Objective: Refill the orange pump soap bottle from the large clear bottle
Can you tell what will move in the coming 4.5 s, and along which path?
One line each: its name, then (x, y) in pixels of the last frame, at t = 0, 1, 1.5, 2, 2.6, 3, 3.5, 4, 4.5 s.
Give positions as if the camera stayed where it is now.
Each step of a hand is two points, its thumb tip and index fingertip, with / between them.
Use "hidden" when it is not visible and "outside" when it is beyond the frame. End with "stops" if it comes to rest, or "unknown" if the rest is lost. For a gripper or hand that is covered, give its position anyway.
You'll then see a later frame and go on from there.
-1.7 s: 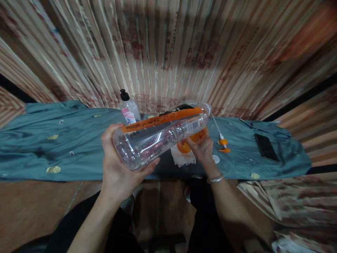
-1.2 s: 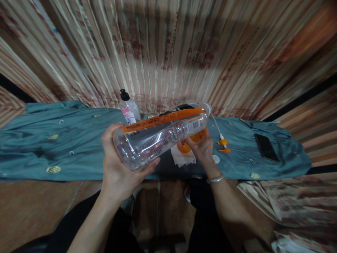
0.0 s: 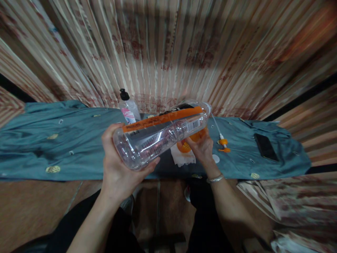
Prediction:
large clear plastic bottle: (160, 135) (161, 135) (161, 135) (160, 133) (162, 134) (162, 135) (163, 134) (163, 133) (168, 131)
left hand: (158, 156)/(126, 123) (157, 155)/(126, 126) (155, 155)/(127, 126) (155, 153)/(127, 127) (159, 154)/(128, 127) (159, 154)/(128, 126) (161, 156)/(128, 127) (156, 154)/(129, 131) (160, 153)/(136, 132)

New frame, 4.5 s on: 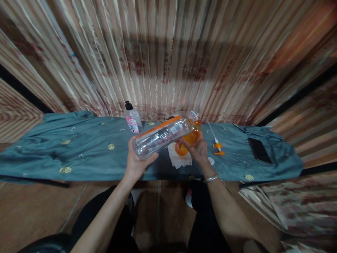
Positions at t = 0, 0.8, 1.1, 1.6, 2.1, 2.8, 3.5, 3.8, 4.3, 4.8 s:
large clear plastic bottle: (165, 135) (168, 137) (169, 136) (170, 137) (170, 136) (170, 134) (168, 135) (163, 133) (155, 134) (164, 134)
left hand: (159, 154)/(139, 137) (160, 156)/(144, 139) (160, 155)/(147, 140) (161, 157)/(149, 143) (162, 155)/(157, 146) (163, 154)/(161, 146) (160, 152)/(161, 144) (155, 152)/(158, 145) (149, 152)/(151, 143) (155, 156)/(149, 144)
right hand: (179, 138)/(191, 133) (182, 136)/(195, 135) (183, 136)/(196, 134) (184, 136)/(195, 133) (183, 135)/(195, 134) (181, 136)/(194, 135) (181, 138)/(193, 135) (180, 139)/(194, 134) (175, 145)/(196, 125) (151, 148)/(159, 137)

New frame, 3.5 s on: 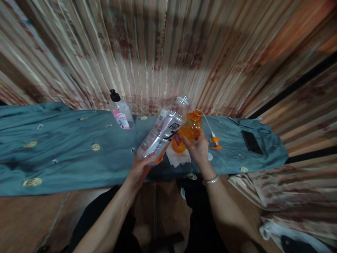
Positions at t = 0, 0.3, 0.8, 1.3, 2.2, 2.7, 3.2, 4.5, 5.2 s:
large clear plastic bottle: (164, 132) (159, 130) (150, 131) (160, 131) (153, 128) (144, 128) (144, 126) (144, 127) (138, 132)
left hand: (157, 153)/(156, 142) (151, 152)/(153, 143) (143, 153)/(145, 141) (152, 157)/(143, 142) (152, 160)/(134, 138) (150, 157)/(133, 138) (150, 156)/(133, 135) (126, 139)/(131, 137) (120, 143)/(114, 137)
right hand: (179, 134)/(191, 130) (178, 135)/(192, 128) (174, 144)/(197, 120) (147, 150)/(154, 134) (140, 144)/(154, 132) (128, 148)/(144, 131) (130, 145)/(146, 127) (179, 135)/(198, 118) (173, 135)/(185, 123)

